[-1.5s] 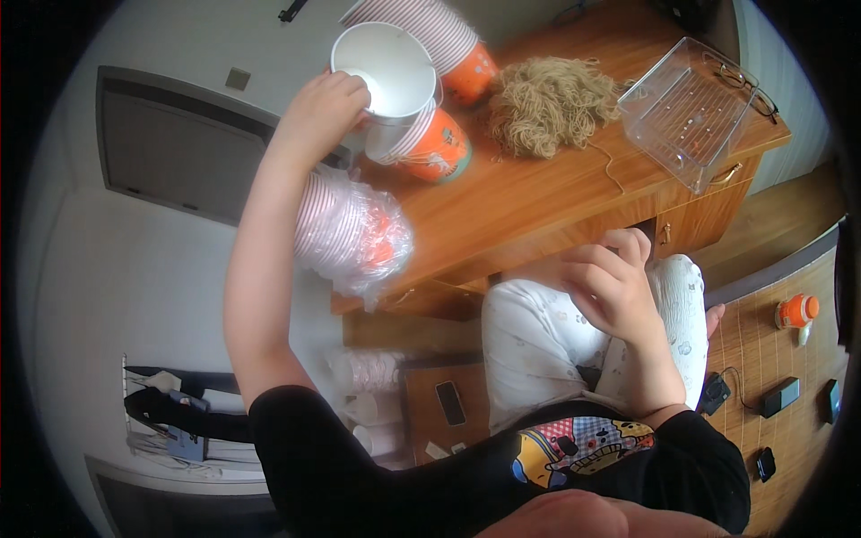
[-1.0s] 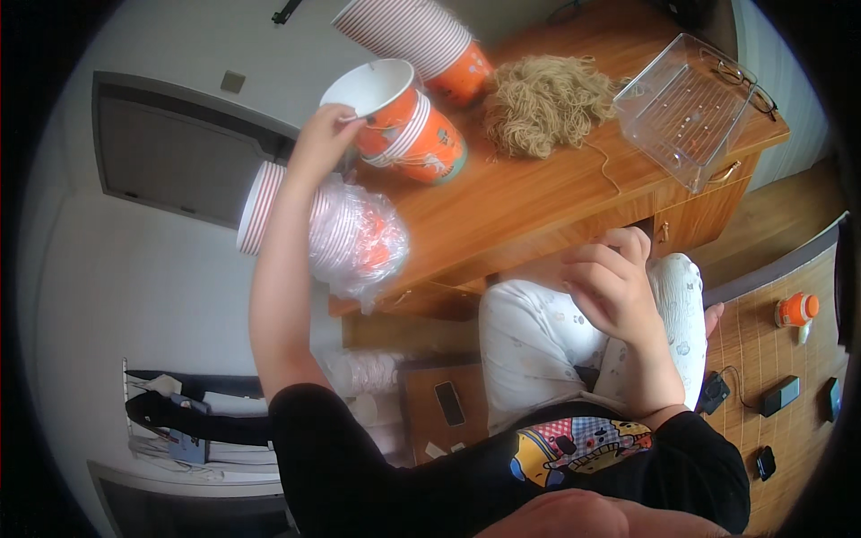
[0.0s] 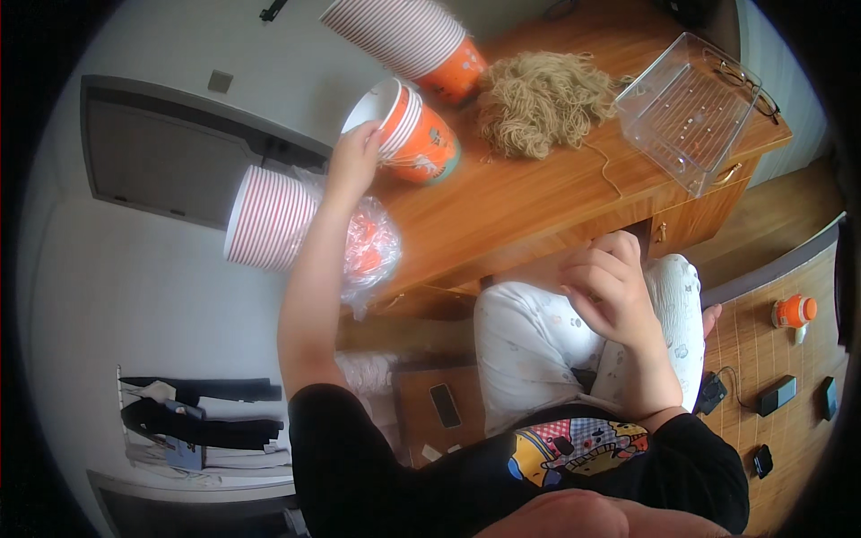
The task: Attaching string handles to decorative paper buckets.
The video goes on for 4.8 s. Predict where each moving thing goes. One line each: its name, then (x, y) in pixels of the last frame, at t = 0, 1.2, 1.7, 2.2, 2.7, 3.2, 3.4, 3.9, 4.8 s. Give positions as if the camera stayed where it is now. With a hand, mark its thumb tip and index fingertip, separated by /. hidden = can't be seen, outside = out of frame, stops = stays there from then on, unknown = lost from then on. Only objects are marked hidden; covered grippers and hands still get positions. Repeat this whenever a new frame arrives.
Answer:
left hand: (379, 131)/(376, 124) (371, 159)/(364, 155) (382, 163)/(378, 145) (404, 92)/(363, 89) (415, 94)/(381, 89) (386, 98)/(378, 80) (390, 97)/(383, 89) (375, 86)/(380, 85) (380, 80)/(383, 79)
right hand: (569, 286)/(571, 279) (569, 289)/(571, 282) (576, 290)/(578, 285) (580, 289)/(585, 284) (600, 269)/(607, 264) (617, 273)/(625, 268) (617, 270)/(625, 266) (609, 256)/(616, 251) (611, 258)/(618, 253)

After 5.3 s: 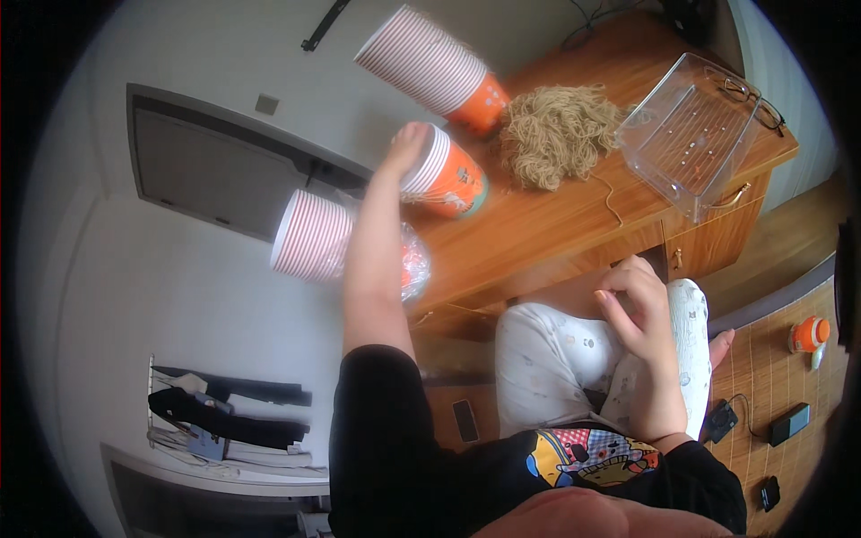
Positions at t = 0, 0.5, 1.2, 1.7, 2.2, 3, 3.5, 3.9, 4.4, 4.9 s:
left hand: (426, 129)/(418, 123) (450, 174)/(425, 163) (436, 184)/(417, 164) (461, 211)/(458, 181) (493, 217)/(493, 187) (276, 537)/outside outside (286, 532)/outside (300, 529)/outside (308, 531)/outside
right hand: (600, 294)/(606, 290) (605, 275)/(610, 270) (604, 282)/(610, 278) (601, 284)/(606, 279) (597, 269)/(601, 266) (646, 236)/(671, 226) (641, 236)/(666, 227) (654, 234)/(678, 225) (650, 234)/(674, 226) (659, 235)/(683, 226)

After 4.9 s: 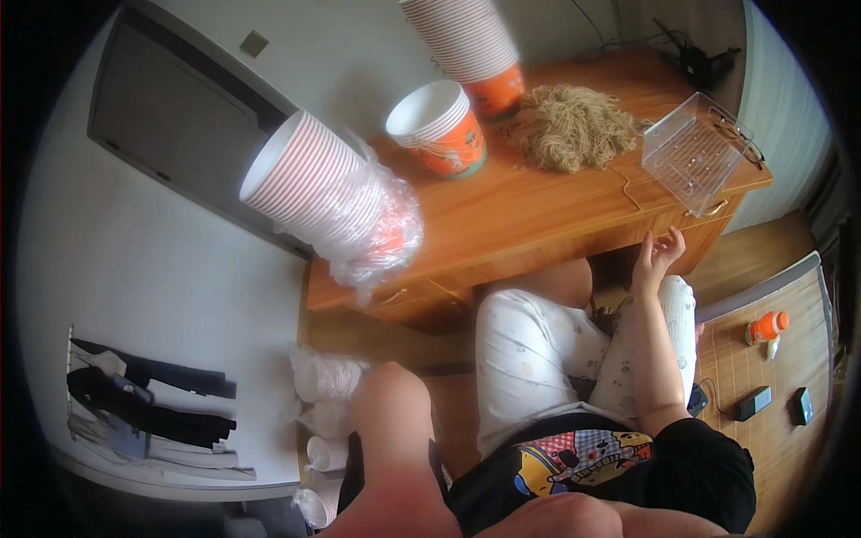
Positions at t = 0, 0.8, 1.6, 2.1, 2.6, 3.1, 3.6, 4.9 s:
orange paper bucket: (274, 157) (274, 157) (275, 154) (264, 158) (260, 144) (349, 36) (511, 196) (507, 189)
left hand: outside outside (229, 536)/outside outside outside/(193, 537) (248, 528)/(182, 510) (411, 463)/(419, 441) outside
right hand: (649, 234)/(671, 228) (455, 188)/(432, 172) (292, 155)/(302, 150) (282, 161)/(279, 155) (267, 127)/(255, 124) outside (563, 164)/(542, 143) (677, 253)/(669, 235)

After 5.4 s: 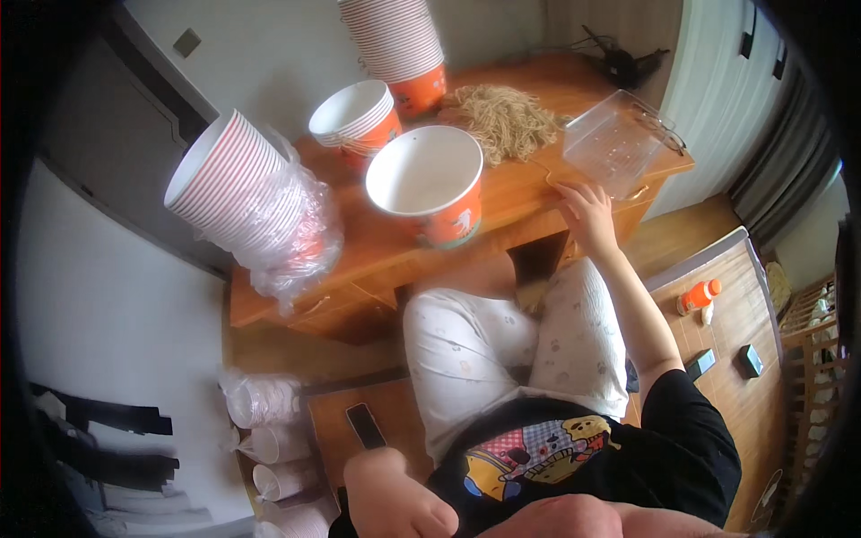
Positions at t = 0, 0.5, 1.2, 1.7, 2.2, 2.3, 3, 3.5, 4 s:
piece of jute twine: hidden hidden (597, 244) (544, 245) (488, 248) (493, 246) (490, 239) (494, 246) (490, 257)
left hand: outside (394, 497)/(415, 507) (573, 347)/(581, 358) (532, 286)/(547, 262) (479, 259)/(489, 270) (484, 260)/(492, 273) (482, 245)/(497, 259) (485, 244)/(502, 249) (489, 252)/(503, 254)
right hand: (561, 205)/(560, 185) (572, 207)/(571, 198) (676, 348)/(677, 351) (529, 284)/(523, 253) (500, 239)/(504, 193) (504, 243)/(505, 193) (497, 235)/(501, 192) (493, 236)/(524, 222) (484, 249)/(531, 226)

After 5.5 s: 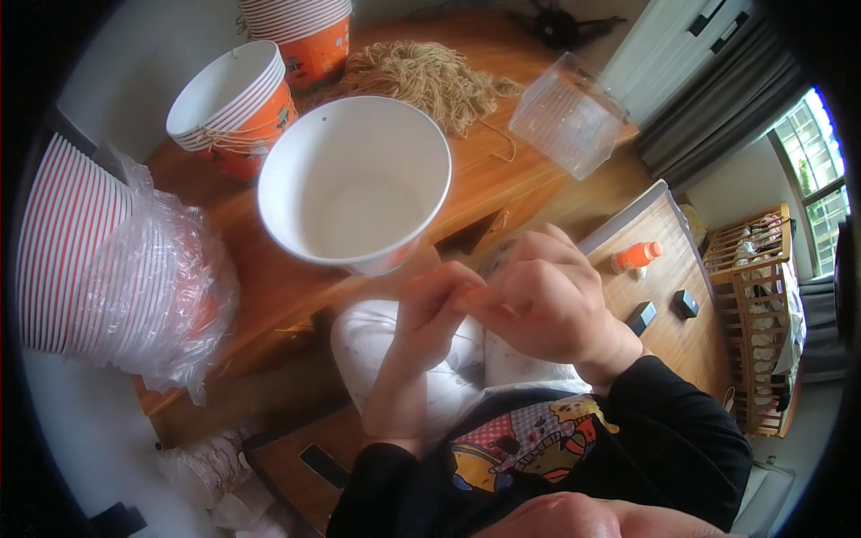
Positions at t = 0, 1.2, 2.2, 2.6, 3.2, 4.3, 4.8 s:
piece of jute twine: hidden (408, 265) (397, 256) (405, 253) (416, 254) (398, 261) (421, 281)
left hand: (474, 292)/(481, 294) (404, 272)/(399, 272) (413, 259)/(409, 262) (409, 261)/(408, 258) (370, 299)/(376, 295) (391, 293)/(386, 287) (423, 292)/(415, 282)
right hand: (472, 301)/(502, 299) (483, 288)/(516, 256) (430, 262)/(396, 243) (414, 263)/(368, 245) (473, 320)/(486, 318) (424, 320)/(417, 290) (477, 380)/(469, 378)

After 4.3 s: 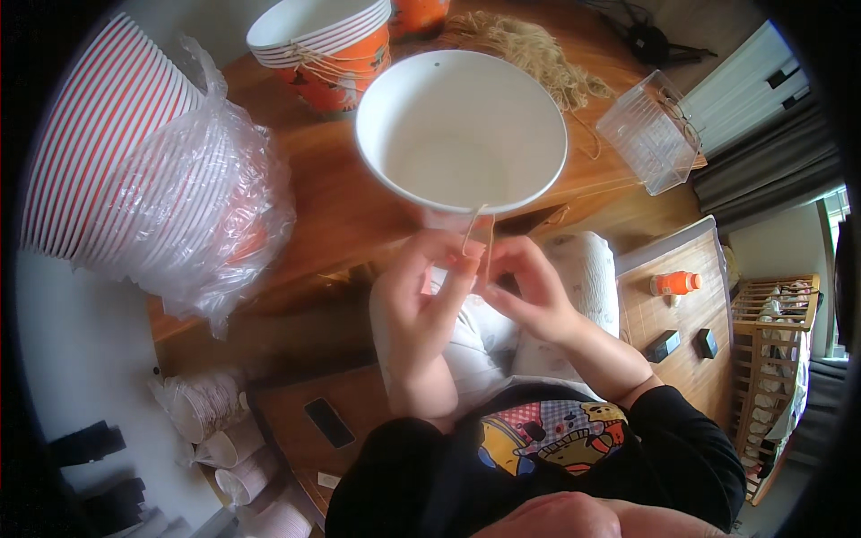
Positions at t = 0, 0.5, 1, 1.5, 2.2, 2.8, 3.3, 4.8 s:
piece of jute twine: (478, 229) (502, 253) (496, 244) stops
left hand: (468, 258)/(464, 252) (500, 265)/(494, 253) (496, 265)/(487, 254) (497, 269)/(486, 256) (489, 269)/(486, 257) (499, 267)/(493, 259) (498, 269)/(486, 255) (496, 272)/(486, 257)
right hand: (486, 294)/(486, 262) (533, 365)/(528, 362) (534, 328)/(535, 318) (514, 275)/(521, 259) (506, 273)/(513, 259) (509, 276)/(517, 261) (521, 270)/(544, 273) (519, 263)/(537, 264)

